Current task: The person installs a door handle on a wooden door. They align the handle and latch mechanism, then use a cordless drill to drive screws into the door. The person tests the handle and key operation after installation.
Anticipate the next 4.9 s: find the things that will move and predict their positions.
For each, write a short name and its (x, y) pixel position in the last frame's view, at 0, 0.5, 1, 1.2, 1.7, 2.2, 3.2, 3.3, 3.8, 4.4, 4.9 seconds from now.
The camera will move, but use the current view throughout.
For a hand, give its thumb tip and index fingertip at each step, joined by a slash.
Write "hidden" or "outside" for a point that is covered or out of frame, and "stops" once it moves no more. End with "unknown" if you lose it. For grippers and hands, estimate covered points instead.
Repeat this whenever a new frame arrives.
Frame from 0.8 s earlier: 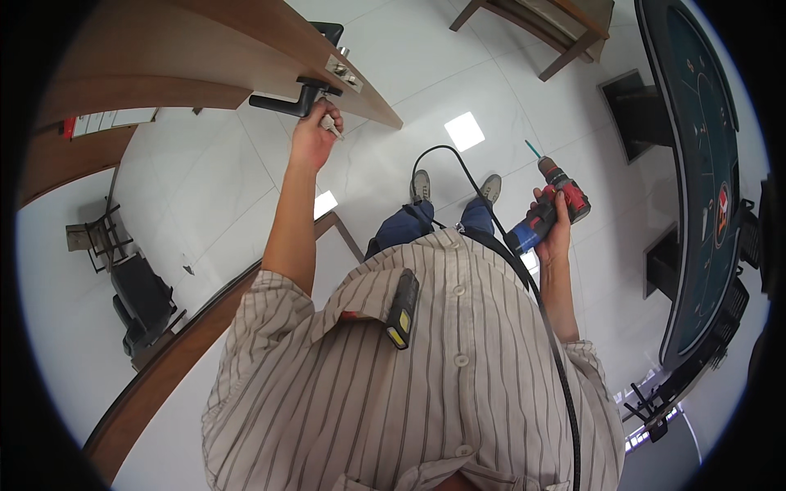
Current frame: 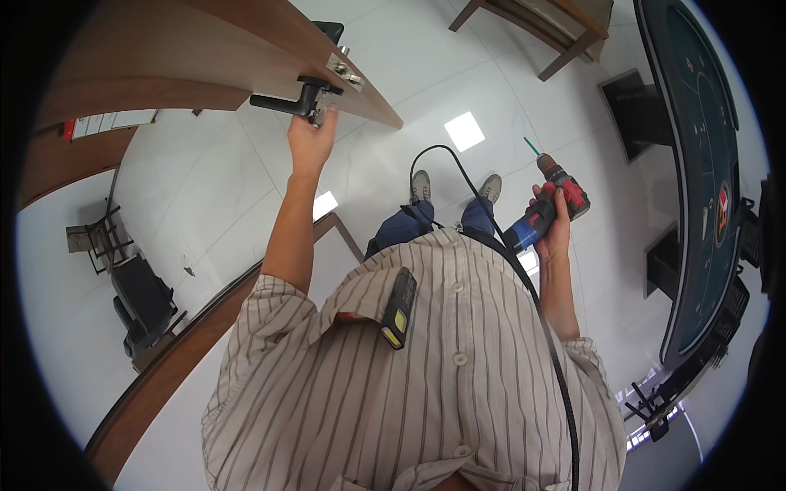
red and blue cordless drill: (551, 201) (553, 200) (554, 198) (553, 198) (554, 195) (555, 195) (557, 193) (558, 194) (563, 199) (637, 140) (649, 96)
bunch of silver keys: (319, 113) (326, 104) (330, 109) (328, 114) (334, 117) (328, 103) (328, 104) (328, 109) (279, 112) (221, 192) (221, 192)
wooden door with black handles: (227, 55) (227, 55) (227, 55) (227, 55) (227, 55) (230, 53) (234, 41) (231, 38) (196, 76) (213, 127) (213, 127)
left hand: (329, 106)/(322, 103) (326, 103)/(334, 109) (319, 107)/(332, 109) (317, 112)/(330, 111) (319, 112)/(331, 114) (330, 106)/(336, 113) (331, 103)/(333, 102) (337, 108)/(331, 104) (290, 118)/(292, 114) (299, 217)/(289, 217) (347, 253)/(350, 257)
right hand: (560, 190)/(547, 185) (562, 188)/(549, 184) (561, 185)/(548, 182) (561, 185)/(548, 182) (561, 183)/(548, 178) (562, 182)/(549, 180) (564, 181)/(551, 177) (565, 182)/(552, 179) (581, 189)/(563, 182) (651, 140)/(643, 131) (663, 95)/(661, 89)

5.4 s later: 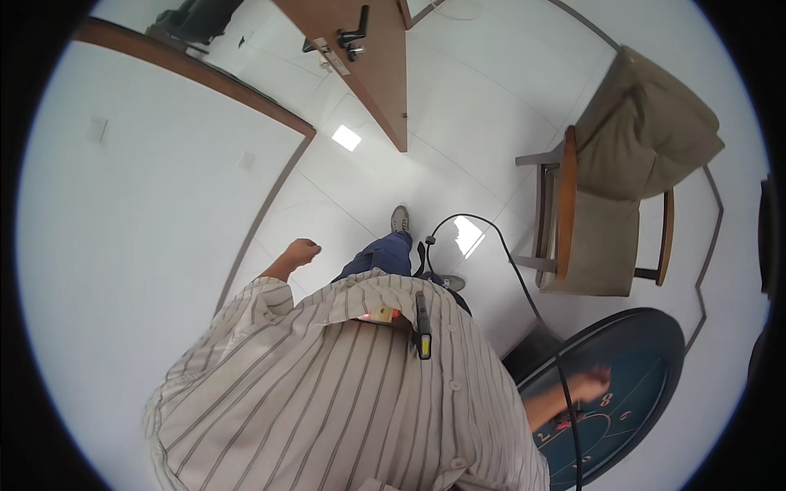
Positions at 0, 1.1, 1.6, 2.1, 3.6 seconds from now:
wooden door with black handles: (366, 55) outside outside outside (351, 36)
left hand: (319, 249)/(317, 251) (428, 333)/(429, 337) (415, 298)/(419, 300) (396, 271)/(403, 273) (329, 322)/(332, 308)
right hand: (611, 377)/(608, 370) (375, 52)/(378, 58) (376, 57)/(381, 54) (387, 44)/(390, 58) (474, 262)/(472, 270)

